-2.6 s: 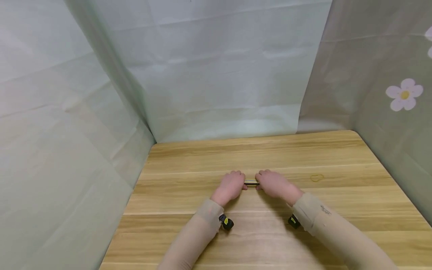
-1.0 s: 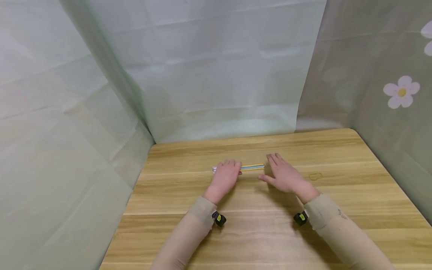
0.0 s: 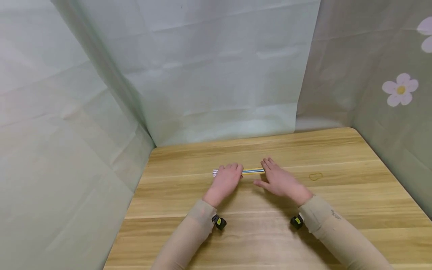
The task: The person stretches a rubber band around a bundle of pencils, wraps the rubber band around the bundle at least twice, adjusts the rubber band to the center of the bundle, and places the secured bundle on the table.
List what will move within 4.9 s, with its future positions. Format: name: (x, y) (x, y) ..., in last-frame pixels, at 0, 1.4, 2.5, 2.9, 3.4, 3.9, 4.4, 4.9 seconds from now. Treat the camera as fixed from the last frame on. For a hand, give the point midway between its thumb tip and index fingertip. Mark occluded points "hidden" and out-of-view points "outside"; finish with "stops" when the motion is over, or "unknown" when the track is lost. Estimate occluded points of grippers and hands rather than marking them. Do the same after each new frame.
bundle of colored pencils: (239, 172) (238, 174) (233, 173) (230, 173) (228, 174) stops
left hand: (234, 174) (232, 174) (228, 175) (225, 175) (222, 175) stops
right hand: (252, 171) (249, 174) (282, 167) (306, 174) (309, 180) stops

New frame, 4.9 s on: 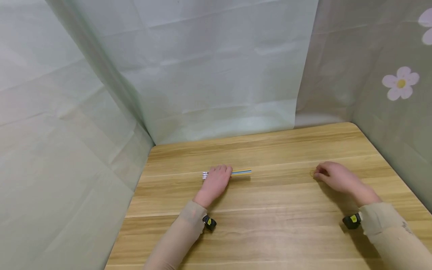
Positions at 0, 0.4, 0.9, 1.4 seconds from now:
bundle of colored pencils: (227, 173) (234, 174) (243, 175) (241, 175)
yellow rubber band: (314, 173) (292, 166) (267, 170) (263, 171)
left hand: (221, 174) (229, 176) (238, 178) (237, 178)
right hand: (308, 175) (287, 168) (264, 170) (259, 170)

